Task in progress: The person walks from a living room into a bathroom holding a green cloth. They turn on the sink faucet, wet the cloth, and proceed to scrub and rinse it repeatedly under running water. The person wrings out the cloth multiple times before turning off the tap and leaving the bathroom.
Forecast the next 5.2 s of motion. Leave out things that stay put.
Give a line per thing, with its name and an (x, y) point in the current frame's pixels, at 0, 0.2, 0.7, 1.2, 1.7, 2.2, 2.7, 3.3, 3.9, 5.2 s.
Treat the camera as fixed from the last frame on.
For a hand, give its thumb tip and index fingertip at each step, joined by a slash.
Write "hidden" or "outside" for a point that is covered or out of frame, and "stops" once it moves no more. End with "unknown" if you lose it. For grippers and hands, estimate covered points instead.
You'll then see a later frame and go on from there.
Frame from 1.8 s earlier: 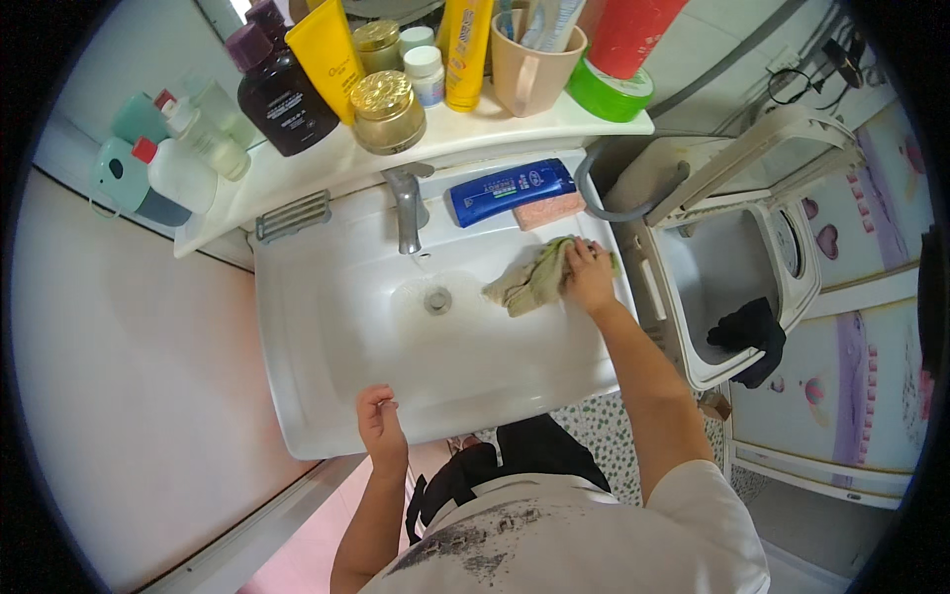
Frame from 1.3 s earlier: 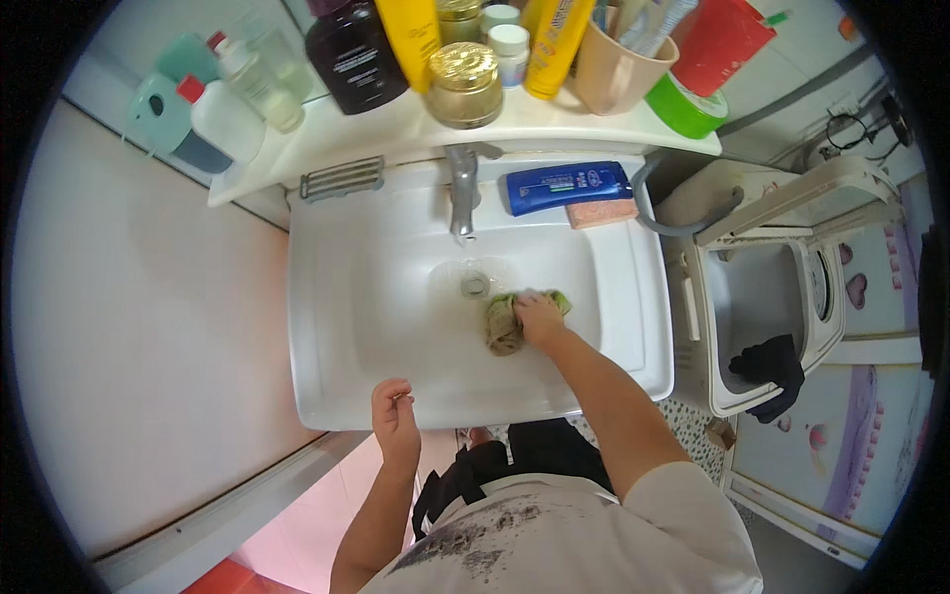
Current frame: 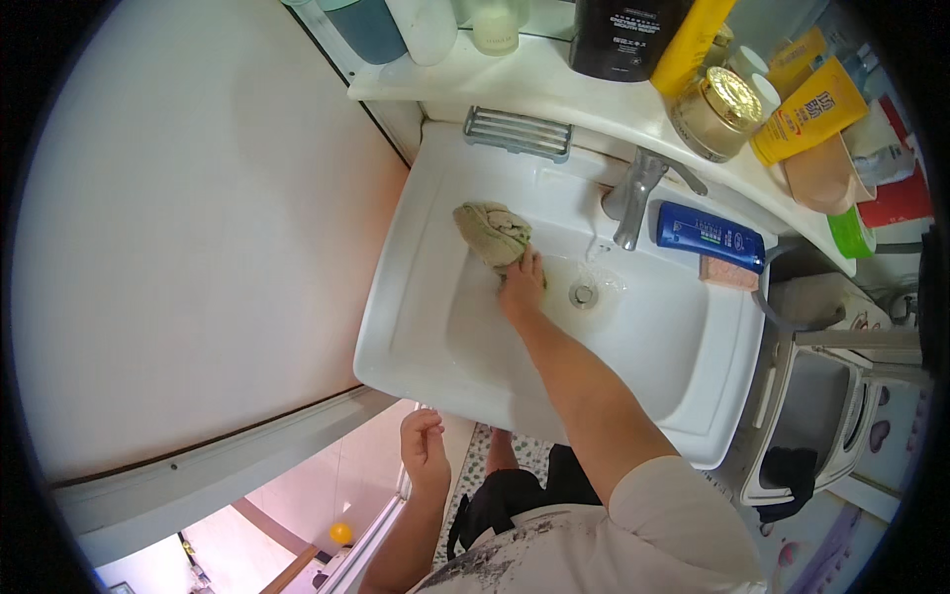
green cloth: (497, 238) (520, 268) (545, 301) (483, 322) (504, 343) (507, 335) (510, 339) (542, 352) (587, 324) (609, 302)
left hand: (434, 428)/(436, 420) (435, 426)/(437, 418) (447, 425)/(451, 417) (420, 425)/(422, 416) (418, 420)/(419, 411) (416, 417)/(417, 409) (413, 421)/(414, 413) (465, 397)/(471, 386) (537, 285)/(536, 275) (568, 274)/(601, 279)
right hand: (504, 285)/(514, 260) (535, 327)/(538, 297) (578, 328)/(571, 308) (463, 344)/(461, 331) (506, 401)/(501, 393) (486, 388)/(479, 371) (488, 389)/(483, 371) (554, 403)/(550, 388) (623, 301)/(625, 287) (655, 319)/(658, 267)

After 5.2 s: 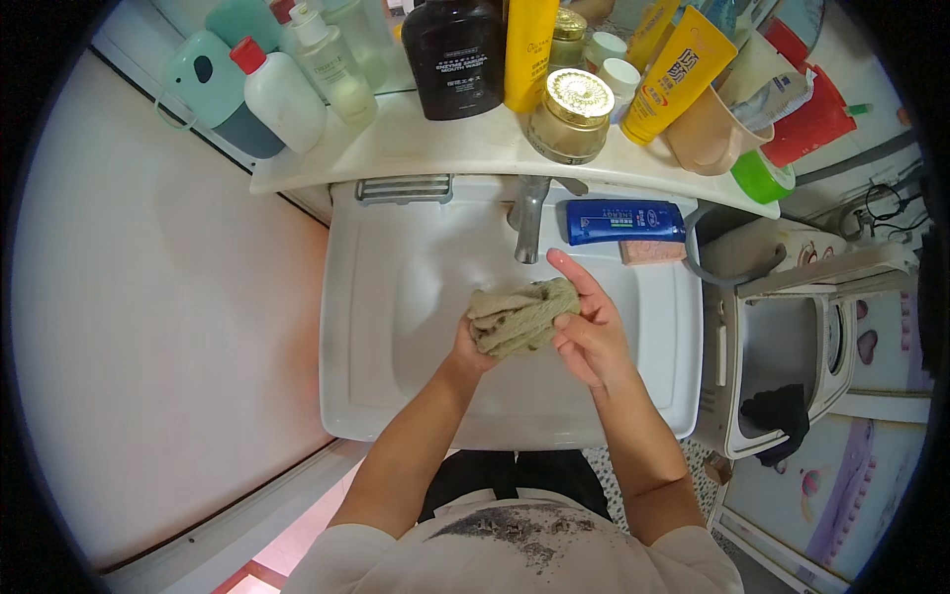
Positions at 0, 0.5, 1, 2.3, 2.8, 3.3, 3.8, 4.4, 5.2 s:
green cloth: (521, 316) (516, 328) (521, 312) (493, 307) (500, 320) (503, 323) (502, 336) (506, 345) (521, 338)
left hand: (485, 297)/(519, 292) (504, 292)/(523, 290) (496, 291)/(516, 296) (465, 337)/(462, 323) (508, 367)/(512, 362) (486, 362)/(487, 360) (493, 308)/(513, 313) (491, 298)/(522, 298) (503, 320)/(511, 329)
right hand: (553, 327)/(545, 279) (503, 351)/(511, 293) (510, 298)/(511, 293) (536, 318)/(533, 306) (531, 317)/(527, 299) (536, 323)/(532, 299) (512, 349)/(496, 332) (500, 371)/(485, 340) (534, 284)/(521, 287)

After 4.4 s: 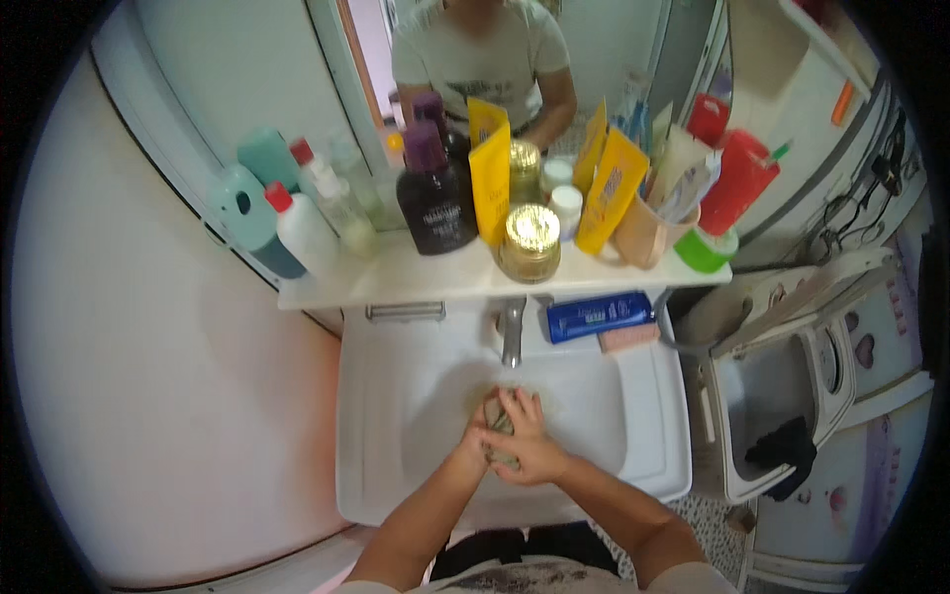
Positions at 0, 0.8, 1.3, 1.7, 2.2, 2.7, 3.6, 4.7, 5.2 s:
green cloth: (502, 434) (517, 428) (516, 419) (489, 421) (493, 413) (488, 429) (500, 417) stops
left hand: (487, 396)/(514, 393) (500, 414)/(508, 422) (441, 404)/(440, 400) (464, 429)/(451, 414) (486, 425)/(476, 412) (480, 405)/(501, 406) (494, 402)/(511, 400) (452, 434)/(436, 421) (473, 425)/(465, 417)
right hand: (498, 455)/(483, 430) (525, 380)/(515, 384) (560, 386)/(563, 381) (524, 438)/(512, 423) (539, 431)/(532, 414) (497, 440)/(493, 424) (499, 403)/(500, 395) (533, 425)/(527, 408) (533, 418)/(522, 403)

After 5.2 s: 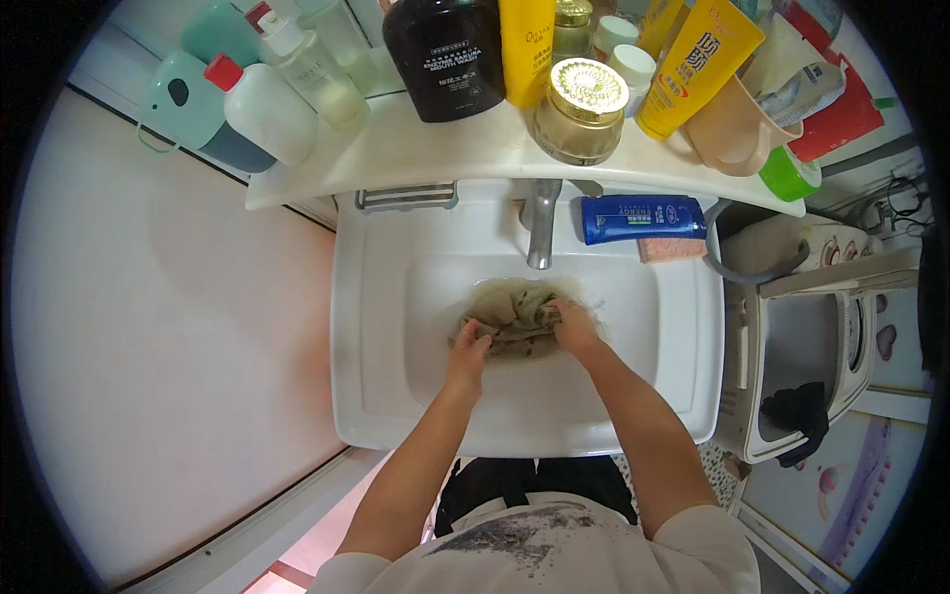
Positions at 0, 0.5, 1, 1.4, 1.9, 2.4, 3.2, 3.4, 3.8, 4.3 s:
green cloth: (512, 319) (532, 332) (527, 327) (530, 331) (529, 317) (519, 323) (512, 316) (496, 338) (522, 329) (521, 313)
left hand: (487, 334)/(479, 322) (502, 307)/(527, 305) (509, 300)/(531, 301) (521, 305)/(532, 309) (476, 320)/(467, 312) (510, 332)/(508, 310) (502, 316)/(504, 309) (492, 306)/(515, 306) (499, 301)/(528, 300) (518, 303)/(536, 301)
right hand: (555, 328)/(544, 310) (557, 351)/(546, 314) (516, 351)/(525, 308) (544, 290)/(532, 288) (588, 284)/(589, 287) (548, 335)/(541, 311) (537, 332)/(534, 323) (509, 362)/(502, 342) (518, 378)/(503, 350) (528, 316)/(529, 298)

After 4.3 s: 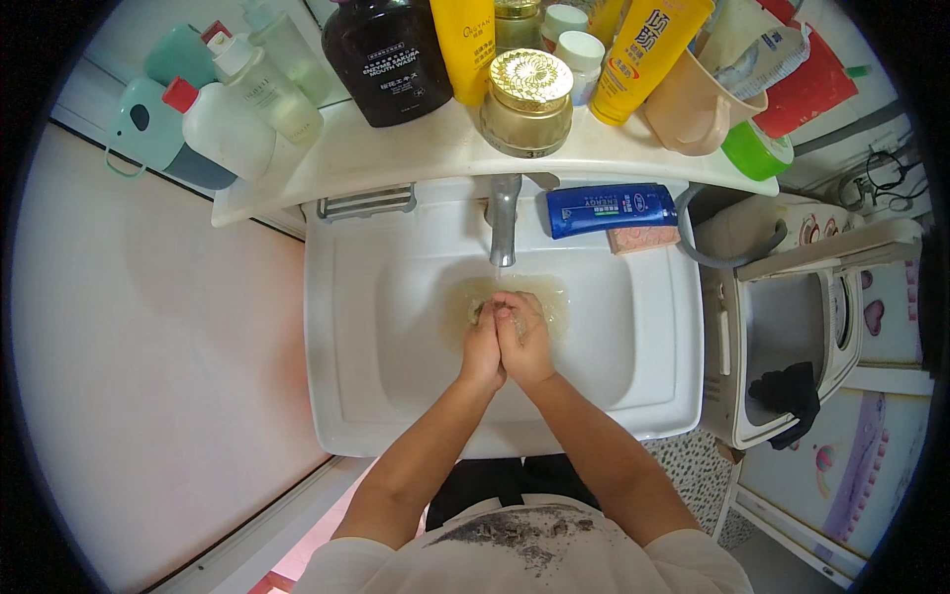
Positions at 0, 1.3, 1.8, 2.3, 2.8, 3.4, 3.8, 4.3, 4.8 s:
green cloth: (490, 313) (485, 312) (479, 311) (493, 331) (496, 315) (506, 330) (486, 317) (488, 319) (469, 334)
left hand: (487, 303)/(505, 301) (485, 340)/(486, 313) (441, 322)/(440, 310) (465, 305)/(492, 298) (483, 303)/(509, 299) (447, 325)/(462, 324) (484, 336)/(485, 313) (487, 351)/(484, 323) (464, 305)/(486, 301)
right hand: (496, 315)/(497, 298) (528, 310)/(526, 300) (524, 316)/(513, 303) (512, 344)/(506, 300) (482, 341)/(481, 308) (551, 271)/(549, 276) (519, 321)/(520, 308) (525, 330)/(513, 310) (476, 349)/(456, 324)

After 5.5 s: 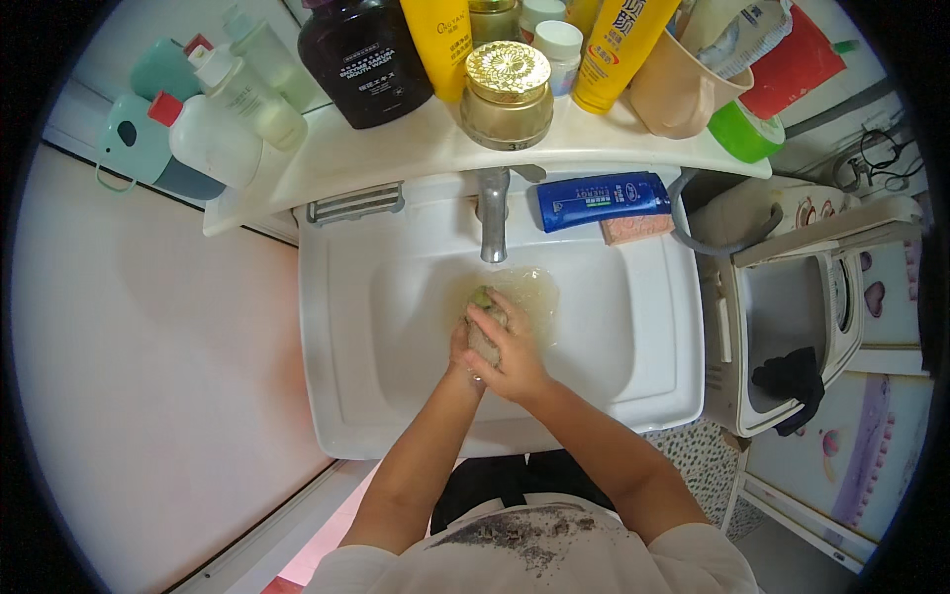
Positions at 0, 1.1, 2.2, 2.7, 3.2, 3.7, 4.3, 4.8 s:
green cloth: (484, 327) (509, 309) (500, 325) (478, 342) (490, 329) (486, 316) (493, 309) (494, 313)
left hand: (467, 306)/(491, 296) (434, 355)/(433, 353) (477, 341)/(469, 324) (469, 298)/(501, 297) (474, 289)/(499, 286) (470, 303)/(489, 296) (467, 325)/(453, 310) (487, 346)/(476, 321)
right hand: (467, 352)/(470, 316) (552, 269)/(560, 248) (536, 325)/(525, 307) (492, 358)/(461, 319) (501, 376)/(474, 341) (487, 310)/(485, 292) (546, 302)/(543, 278) (521, 323)/(513, 300)

